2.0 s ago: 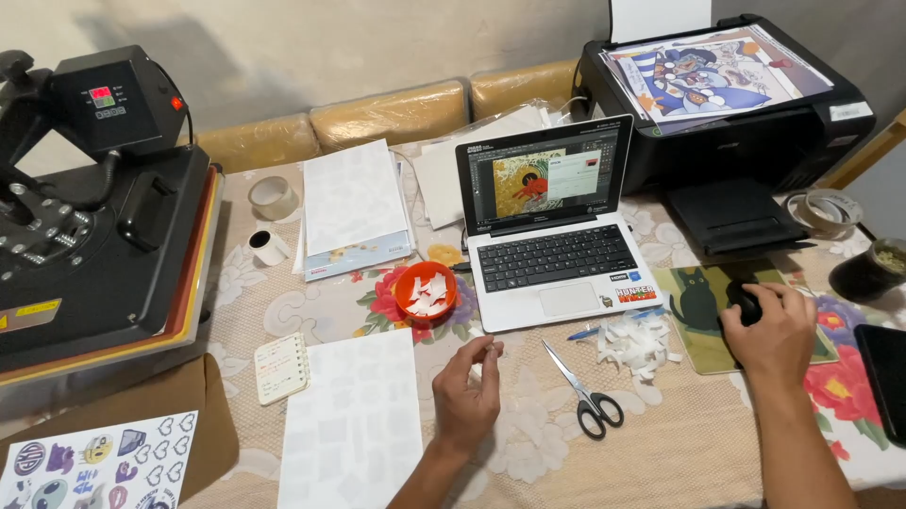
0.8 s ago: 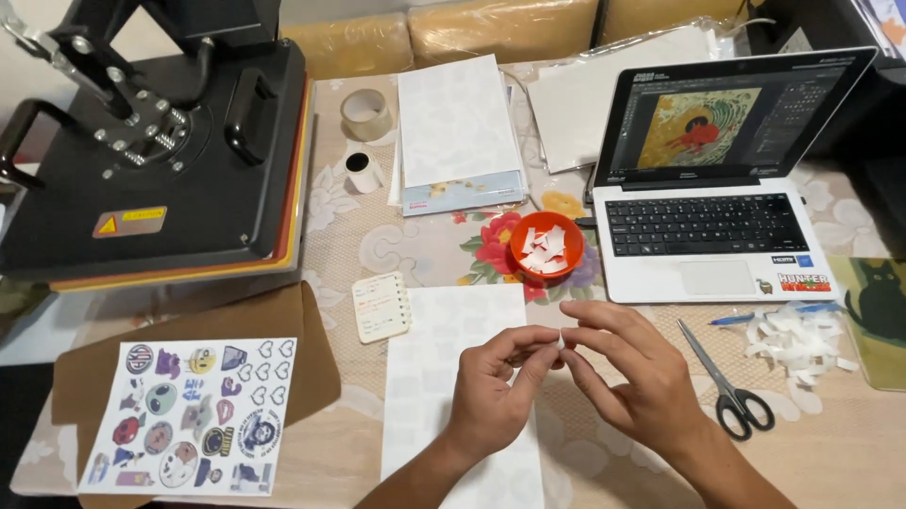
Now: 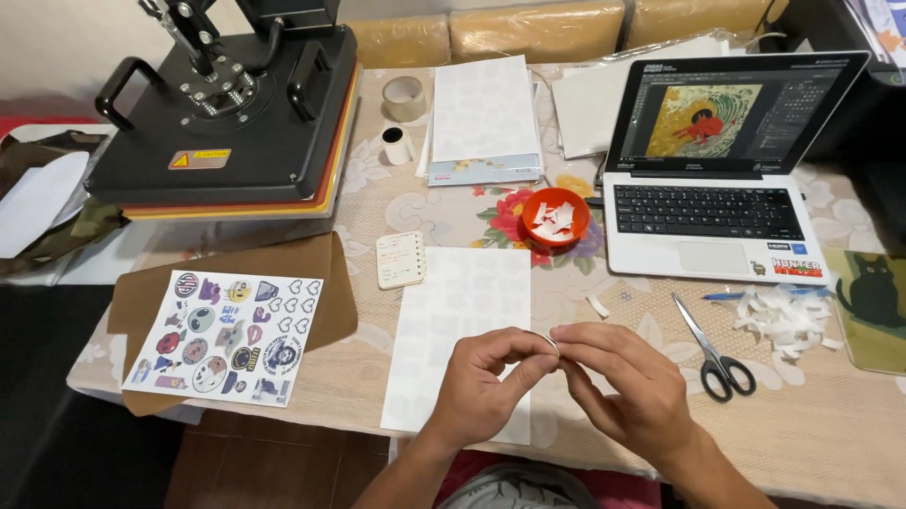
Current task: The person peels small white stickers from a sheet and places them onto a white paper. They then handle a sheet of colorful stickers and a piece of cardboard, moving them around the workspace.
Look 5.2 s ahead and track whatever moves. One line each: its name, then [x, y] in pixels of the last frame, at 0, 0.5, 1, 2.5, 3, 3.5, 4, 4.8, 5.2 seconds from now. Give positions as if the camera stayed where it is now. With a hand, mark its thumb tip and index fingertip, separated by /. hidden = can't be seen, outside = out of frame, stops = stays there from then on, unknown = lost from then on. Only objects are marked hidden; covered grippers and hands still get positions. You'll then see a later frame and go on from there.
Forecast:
white paper sheet with faint sticker outlines: [460, 339] [460, 339] [460, 339] [460, 339] [479, 333] stops
small spiral notepad: [401, 259] [401, 259] [401, 259] [401, 259] [401, 259] [399, 240] [376, 217] stops
small white adhesive strip: [548, 341] [508, 289] [686, 353] [564, 330] [558, 332] [570, 340] [569, 352] [564, 358] [540, 283]
left hand: [552, 359]/[556, 361] [512, 306]/[513, 305] [598, 296]/[600, 298] [414, 306]/[396, 303] [429, 303]/[412, 304] [425, 262]/[387, 237] [443, 270]/[431, 243] [440, 277]/[430, 242] [434, 253]/[435, 239]
right hand: [566, 361]/[558, 349] [524, 308]/[518, 296] [711, 359]/[698, 352] [573, 337]/[566, 339] [567, 337]/[560, 340] [577, 343]/[568, 347] [574, 354]/[565, 356] [570, 359]/[561, 359] [552, 284]/[552, 278]

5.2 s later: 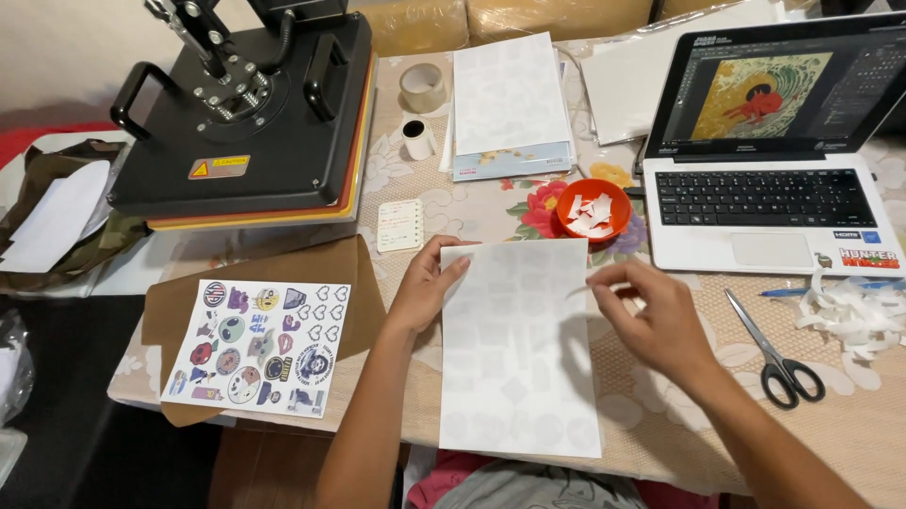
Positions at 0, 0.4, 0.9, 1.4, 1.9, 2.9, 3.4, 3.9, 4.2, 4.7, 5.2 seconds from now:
white paper sheet with faint sticker outlines: [517, 342] [523, 349] [524, 351] [524, 352] [525, 353] [522, 357] [522, 354] [528, 353] [526, 354] [526, 313] [513, 208]
small white adhesive strip: [580, 290] [535, 235] [520, 236] [522, 242] [533, 251] [521, 254] [525, 253] [529, 256] [525, 252] hidden hidden
left hand: [463, 258]/[464, 243] [482, 276]/[477, 281] [487, 273]/[485, 286] [487, 277]/[485, 292] [488, 285]/[485, 297] [483, 271]/[480, 292] [484, 270]/[479, 291] [490, 271]/[485, 292] [488, 270]/[485, 292] [469, 233]/[468, 246] [419, 140]/[425, 127]
right hand: [594, 291]/[593, 284] [548, 215]/[551, 211] [538, 231]/[537, 227] [538, 242]/[528, 242] [545, 245]/[527, 247] [530, 263]/[523, 246] [549, 254]/[533, 252] [528, 241]/[519, 231] [530, 256]/[522, 235] [548, 224]/[540, 191] [597, 234]/[581, 224]

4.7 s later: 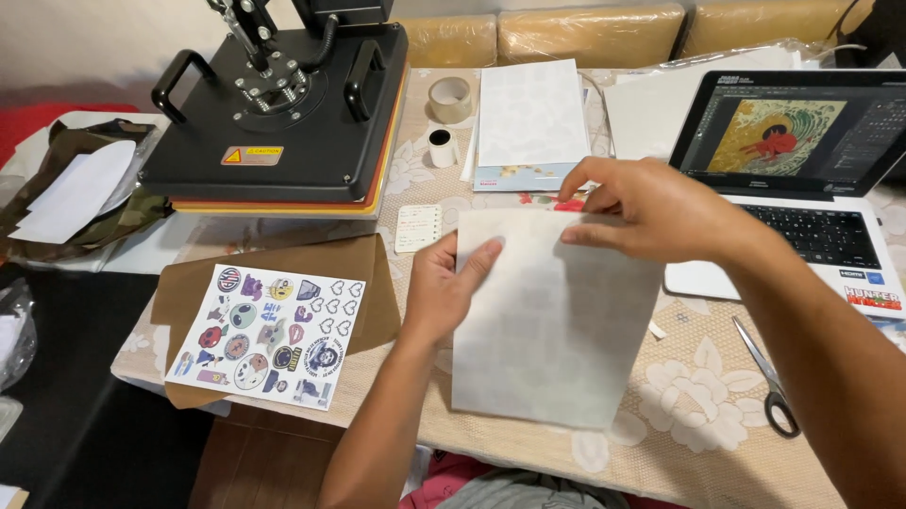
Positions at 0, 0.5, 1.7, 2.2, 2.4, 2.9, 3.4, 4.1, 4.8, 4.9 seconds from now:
white paper sheet with faint sticker outlines: [549, 318] [541, 218] [521, 226] [516, 256] [522, 316] [513, 356] stops
small white adhesive strip: hidden hidden hidden hidden hidden hidden hidden [609, 213] [612, 244] [614, 245]
left hand: [498, 237]/[495, 250] [456, 145]/[461, 135] [444, 206]/[445, 172] [441, 230]/[441, 201] [456, 268]/[460, 244] [459, 318]/[451, 298] [466, 327]/[441, 293] [516, 310]/[500, 273] [608, 258]/[606, 246] [613, 261]/[611, 248]
right hand: [577, 234]/[570, 203] [618, 250]/[602, 240] [618, 255]/[606, 233] [614, 276]/[598, 243] [614, 269]/[610, 234] [623, 235]/[616, 213] [595, 243]/[587, 228] [614, 208]/[616, 196] [617, 254]/[623, 237] [617, 259]/[624, 242]

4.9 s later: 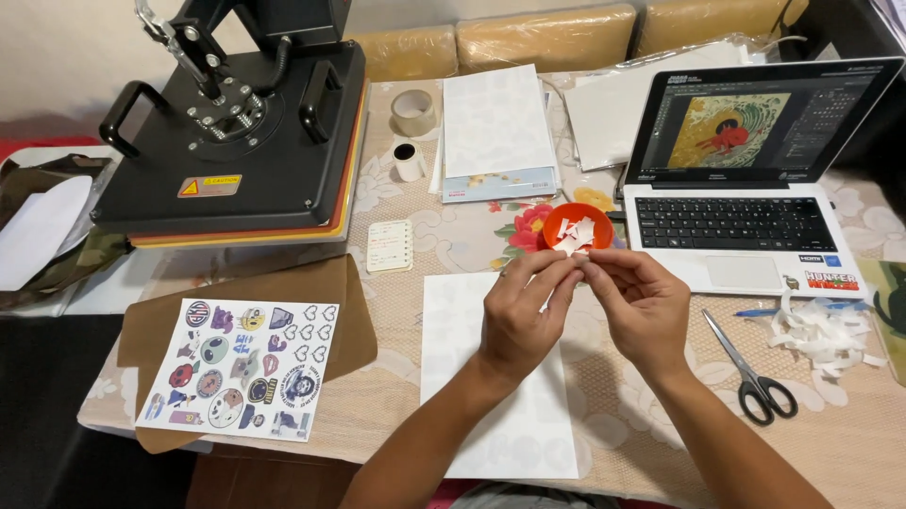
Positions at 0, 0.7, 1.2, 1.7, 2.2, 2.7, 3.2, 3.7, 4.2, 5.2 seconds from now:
small white adhesive strip: [580, 254] [591, 281] [588, 288] [562, 280] [476, 276] [502, 278] [574, 308] [608, 316] [569, 372] [538, 268]
white strip of backing paper: hidden hidden hidden [593, 294] [836, 318] [827, 302] hidden hidden hidden hidden
left hand: [580, 272]/[576, 259] [578, 286]/[590, 277] [586, 299]/[592, 285] [541, 274]/[548, 270] [459, 268]/[466, 267] [486, 275]/[492, 275] [557, 295]/[561, 295] [517, 310]/[504, 275] [490, 329]/[477, 275] [519, 289]/[518, 284]
right hand: [585, 267]/[591, 250] [602, 287]/[608, 262] [598, 295]/[615, 273] [609, 298]/[619, 274] [859, 327]/[846, 320] [843, 306]/[840, 293] [566, 328]/[587, 295] [616, 317]/[637, 293] [578, 374]/[575, 356] [550, 269]/[533, 253]

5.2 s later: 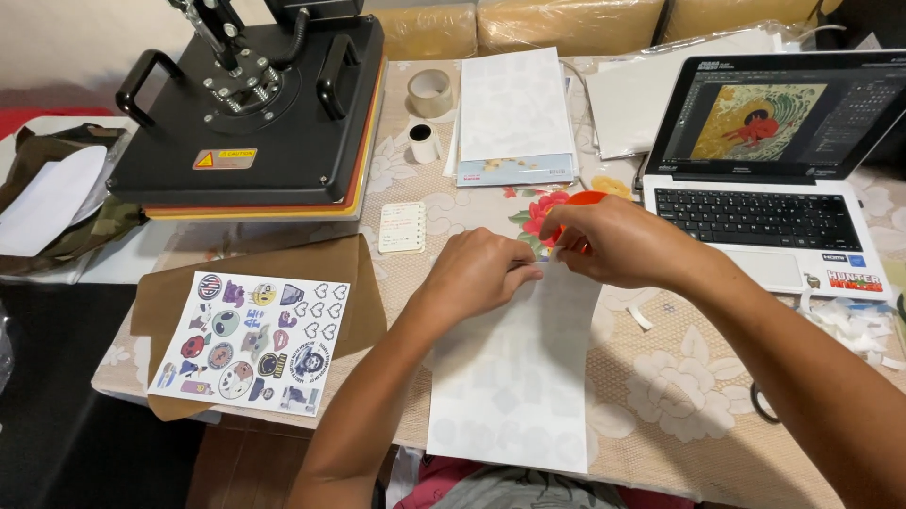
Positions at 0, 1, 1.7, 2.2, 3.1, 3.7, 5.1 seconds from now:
left hand: [533, 276]/[532, 270] [539, 279]/[535, 282] [546, 285]/[544, 290] [545, 274]/[537, 280] [531, 270]/[534, 264] [550, 262]/[549, 261] [554, 260]/[551, 264]
right hand: [566, 257]/[549, 240] [571, 267]/[556, 253] [573, 263]/[558, 252] [580, 268]/[564, 256] [566, 270]/[556, 250] [570, 268]/[562, 252] [558, 280]/[559, 246]

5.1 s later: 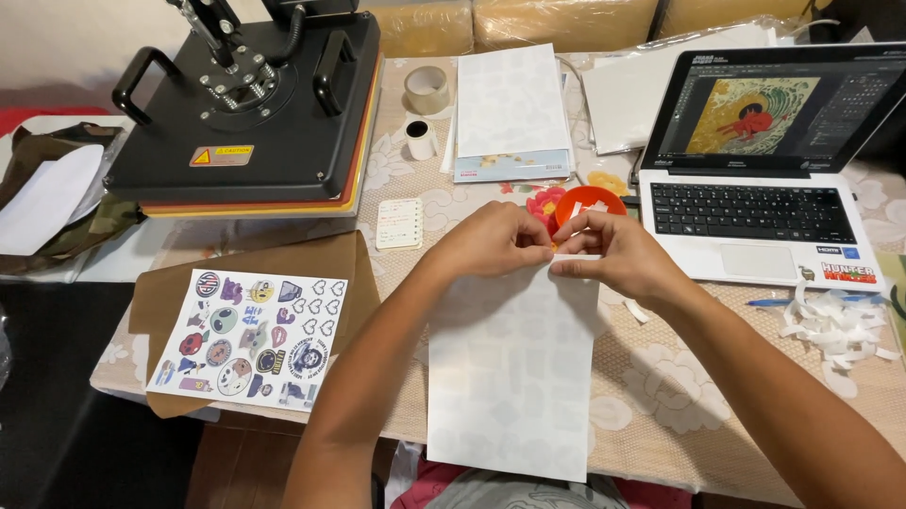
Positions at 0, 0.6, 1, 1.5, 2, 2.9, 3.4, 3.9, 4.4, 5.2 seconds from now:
white paper sheet with faint sticker outlines: [510, 362] [514, 356] [508, 327] [488, 281] [485, 230] [547, 285] [535, 341] [536, 302] [461, 151] [511, 104]
left hand: [549, 256]/[547, 260] [552, 253]/[545, 255] [530, 226]/[527, 225] [489, 177]/[488, 175] [455, 109]/[439, 126] [425, 254]/[421, 244] [424, 339]/[429, 321] [423, 351]/[431, 341] [405, 245]/[403, 236] [491, 167]/[495, 161]
right hand: [553, 276]/[555, 242] [545, 273]/[552, 237] [547, 279]/[547, 256] [568, 331]/[560, 322] [585, 295]/[580, 281] [657, 263]/[655, 261] [628, 309]/[627, 289] [614, 247]/[605, 226] [603, 294]/[604, 254] [596, 383]/[598, 355]

